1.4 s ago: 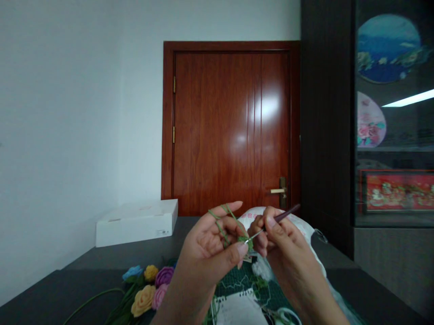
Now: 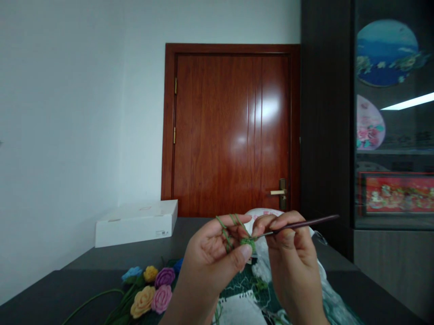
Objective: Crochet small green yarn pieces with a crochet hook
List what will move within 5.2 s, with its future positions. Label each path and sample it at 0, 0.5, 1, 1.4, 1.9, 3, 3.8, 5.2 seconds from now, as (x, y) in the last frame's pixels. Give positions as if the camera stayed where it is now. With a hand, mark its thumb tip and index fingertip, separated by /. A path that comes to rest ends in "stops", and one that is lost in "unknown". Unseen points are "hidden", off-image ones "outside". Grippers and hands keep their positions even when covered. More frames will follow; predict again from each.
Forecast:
dark-handled crochet hook: (296, 226) (258, 253) (250, 243) (290, 223) (256, 243) (285, 226) (316, 268) (278, 218)
small green crochet piece: (248, 245) (242, 239) (243, 237) (242, 239) (248, 240) (252, 246) (245, 241) (245, 242)
left hand: (255, 247)/(247, 221) (250, 243)/(248, 224) (248, 238)/(239, 210) (248, 240)/(243, 213) (255, 243)/(247, 215) (258, 247)/(258, 223) (255, 248)/(256, 233) (254, 244)/(250, 226)
right hand: (286, 229)/(276, 233) (257, 252)/(254, 258) (253, 252)/(245, 258) (274, 221)/(269, 236) (259, 246)/(256, 253) (272, 227)/(265, 230) (269, 256)/(265, 256) (269, 215)/(267, 235)

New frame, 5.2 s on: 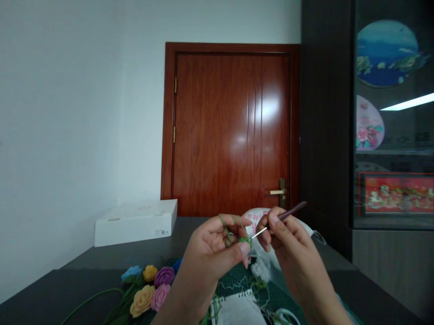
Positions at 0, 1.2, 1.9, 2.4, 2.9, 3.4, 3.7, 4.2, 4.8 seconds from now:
dark-handled crochet hook: (279, 218) (278, 226) (289, 222) (311, 268) (269, 263) (268, 255) (302, 252) (284, 244) (294, 234)
small green crochet piece: (245, 242) (250, 247) (247, 246) (243, 241) (253, 247) (251, 239) (241, 234) (243, 237) (249, 252)
left hand: (255, 244)/(251, 226) (257, 252)/(249, 238) (254, 251)/(248, 215) (250, 246)/(248, 222) (264, 258)/(252, 218) (257, 243)/(240, 205) (250, 237)/(233, 197) (250, 238)/(233, 199) (250, 251)/(249, 211)
right hand: (270, 216)/(268, 235) (270, 225)/(264, 236) (281, 224)/(272, 228) (268, 259)/(262, 256) (269, 267)/(270, 279) (258, 255)/(248, 259) (268, 238)/(263, 243) (253, 238)/(258, 247) (290, 231)/(284, 242)

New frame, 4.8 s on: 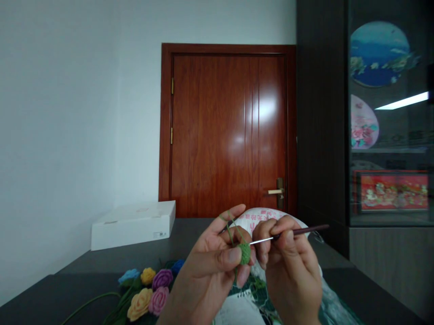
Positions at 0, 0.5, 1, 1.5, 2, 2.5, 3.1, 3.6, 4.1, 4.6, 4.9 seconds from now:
dark-handled crochet hook: (288, 234) (304, 240) (302, 241) (310, 261) (310, 275) (294, 245) (300, 281) (304, 263) (312, 263) (296, 237) (291, 232)
small green crochet piece: (244, 253) (243, 252) (245, 253) (244, 246) (245, 241) (247, 244) (246, 241) (244, 240) (245, 241) (244, 243) (245, 244)
left hand: (245, 251)/(245, 211) (249, 255)/(241, 208) (252, 257)/(235, 201) (251, 249)/(231, 200) (251, 243)/(225, 201) (252, 244)/(226, 200) (248, 241)/(219, 202) (242, 241)/(221, 209) (239, 243)/(233, 215) (244, 241)/(228, 208) (249, 242)/(230, 206)
right hand: (284, 231)/(278, 242) (288, 237)/(281, 243) (282, 238)/(277, 248) (280, 243)/(280, 253) (280, 248)/(282, 262) (281, 231)/(280, 251) (282, 255)/(281, 263) (283, 240)/(283, 263) (286, 233)/(287, 266) (276, 214)/(274, 243) (272, 211)/(272, 240)

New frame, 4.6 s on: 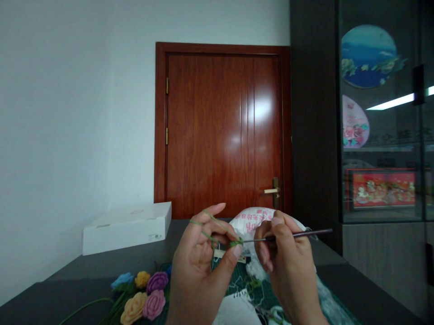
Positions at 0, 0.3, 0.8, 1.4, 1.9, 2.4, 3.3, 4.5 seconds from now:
dark-handled crochet hook: (288, 236) (283, 231) (305, 261) (287, 237) (265, 234) (284, 248) (282, 232) (306, 288)
small green crochet piece: (236, 244) (237, 245) (234, 245) (237, 245) (226, 239) (240, 258) (238, 256) (235, 255)
left hand: (236, 242)/(221, 208) (241, 243)/(223, 207) (236, 240)/(225, 209) (241, 242)/(225, 206) (235, 236)/(208, 193) (241, 254)/(235, 205) (254, 271)/(236, 210) (245, 258)/(240, 221)
right hand: (269, 213)/(266, 243) (265, 210)/(265, 240) (272, 232)/(274, 263) (266, 215)/(262, 241) (242, 231)/(250, 239) (269, 248)/(263, 249) (265, 237)/(259, 240) (259, 287)/(254, 273)

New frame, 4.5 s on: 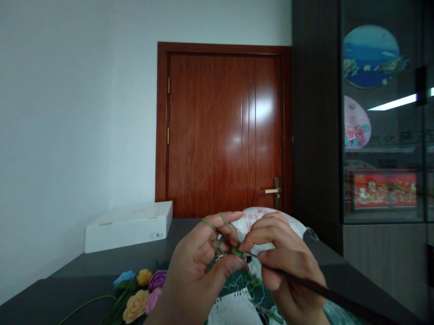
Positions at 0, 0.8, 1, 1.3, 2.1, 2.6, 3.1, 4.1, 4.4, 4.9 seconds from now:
dark-handled crochet hook: (309, 284) (283, 282) (304, 265) (271, 221) (293, 234) (283, 236) (290, 223) (327, 278) (269, 265) (290, 238)
small green crochet piece: (238, 253) (241, 240) (237, 237) (241, 248) (243, 253) (244, 248) (244, 249) (246, 251) (246, 251) (251, 252)
left hand: (247, 256)/(243, 220) (245, 242)/(224, 194) (242, 240)/(229, 197) (247, 250)/(240, 209) (244, 253)/(244, 209) (253, 250)/(241, 214) (253, 256)/(242, 221) (258, 257)/(241, 221) (256, 257)/(240, 224) (253, 257)/(244, 226)
right hand: (263, 283)/(257, 270) (254, 255)/(251, 257) (268, 251)/(264, 250) (265, 217)/(265, 237) (286, 233)/(277, 240) (264, 237)/(258, 241) (286, 227)/(276, 231) (288, 275)/(282, 260) (272, 272)/(257, 253) (280, 237)/(271, 243)

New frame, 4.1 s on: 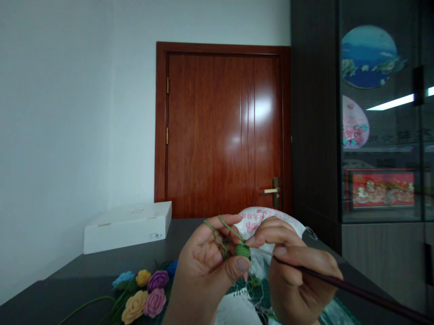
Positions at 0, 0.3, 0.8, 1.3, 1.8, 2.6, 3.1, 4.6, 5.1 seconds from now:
dark-handled crochet hook: (322, 278) (266, 265) (287, 238) (281, 229) (293, 233) (305, 290) (302, 253) (264, 228) (260, 228)
small green crochet piece: (243, 251) (243, 251) (248, 252) (245, 250) (243, 251) (240, 248) (238, 246) (238, 262) (238, 264)
left hand: (254, 257)/(238, 221) (253, 257)/(238, 224) (250, 257)/(241, 226) (241, 254)/(255, 241) (236, 254)/(253, 243) (231, 252)/(254, 245) (231, 252)/(240, 233) (242, 268)/(235, 214) (240, 268)/(223, 191)
right hand: (284, 275)/(278, 260) (268, 273)/(254, 253) (276, 237)/(268, 243) (282, 224)/(272, 238) (288, 231)/(277, 242) (264, 276)/(257, 268) (274, 250)/(272, 252) (266, 218)/(259, 237) (258, 221)/(257, 245)

